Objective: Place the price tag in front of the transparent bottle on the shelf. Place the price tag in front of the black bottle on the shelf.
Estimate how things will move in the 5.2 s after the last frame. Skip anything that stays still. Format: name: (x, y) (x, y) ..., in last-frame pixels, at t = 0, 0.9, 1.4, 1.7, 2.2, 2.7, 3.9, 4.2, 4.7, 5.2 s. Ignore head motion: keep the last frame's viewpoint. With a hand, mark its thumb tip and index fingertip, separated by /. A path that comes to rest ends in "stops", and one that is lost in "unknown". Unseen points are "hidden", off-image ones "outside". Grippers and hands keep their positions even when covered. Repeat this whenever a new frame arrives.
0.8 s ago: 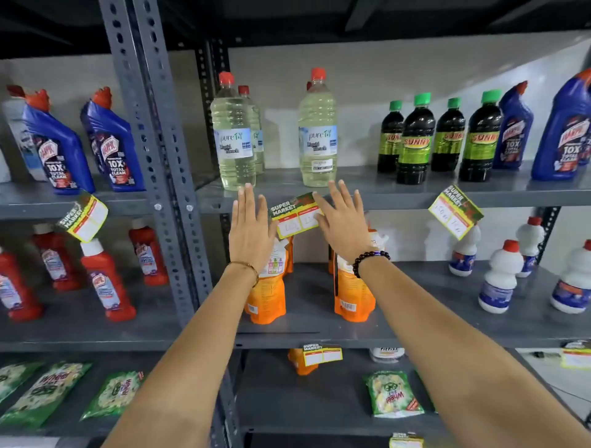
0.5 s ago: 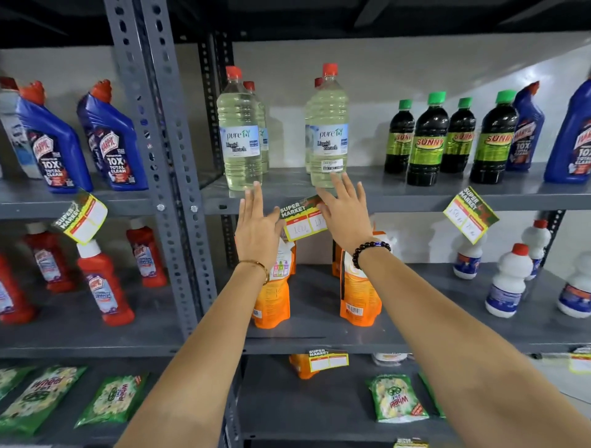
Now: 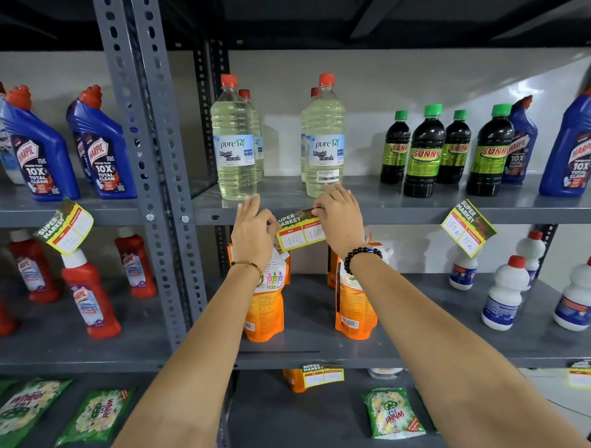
yellow supermarket price tag: (299, 230) (280, 231) (279, 228) (280, 228) (280, 227) (281, 228) (306, 228) stops
yellow supermarket price tag: (468, 227) (468, 227) (468, 227) (468, 227) (468, 227) (468, 227) (476, 228) (478, 230) (489, 238) (487, 230)
left hand: (275, 222)/(273, 227) (258, 219)/(252, 225) (256, 207)/(254, 213) (258, 209)/(255, 211) (274, 210)/(262, 203) (273, 210)/(261, 203) (467, 204)/(461, 195) (477, 204)/(469, 207) (474, 222)/(466, 228) (474, 207)/(465, 213)
right hand: (318, 207)/(318, 205) (303, 217)/(300, 223) (303, 209)/(300, 214) (300, 207)/(305, 207) (290, 210)/(293, 205) (292, 211)/(295, 207) (489, 235)/(486, 234) (499, 229)/(495, 230) (516, 223)/(517, 228) (514, 212)/(516, 217)

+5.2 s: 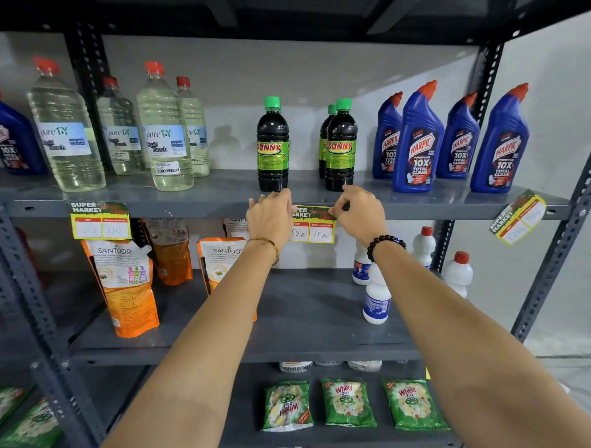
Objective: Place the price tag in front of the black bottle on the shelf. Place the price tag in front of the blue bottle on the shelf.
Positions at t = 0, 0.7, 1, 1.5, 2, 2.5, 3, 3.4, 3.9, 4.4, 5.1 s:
yellow supermarket price tag: (517, 217) (517, 217) (517, 217) (517, 217) (517, 217) (517, 217) (517, 217) (515, 218) (520, 226) (486, 231) (482, 221)
left hand: (294, 202)/(286, 207) (292, 202)/(287, 208) (289, 200)/(287, 205) (293, 203)/(290, 194) (302, 205)/(291, 199) (368, 215)/(354, 195) (505, 225)/(484, 216) (494, 220)/(483, 221) (494, 215)/(489, 221) (469, 215)/(463, 219) (470, 201)/(457, 200)
right hand: (335, 207)/(339, 212) (334, 210)/(333, 212) (334, 208)/(333, 210) (327, 204)/(336, 192) (319, 202)/(328, 199) (400, 214)/(404, 194) (548, 206)/(539, 183) (531, 198)/(522, 183) (544, 205)/(537, 206) (513, 216)/(507, 217) (509, 203)/(506, 209)

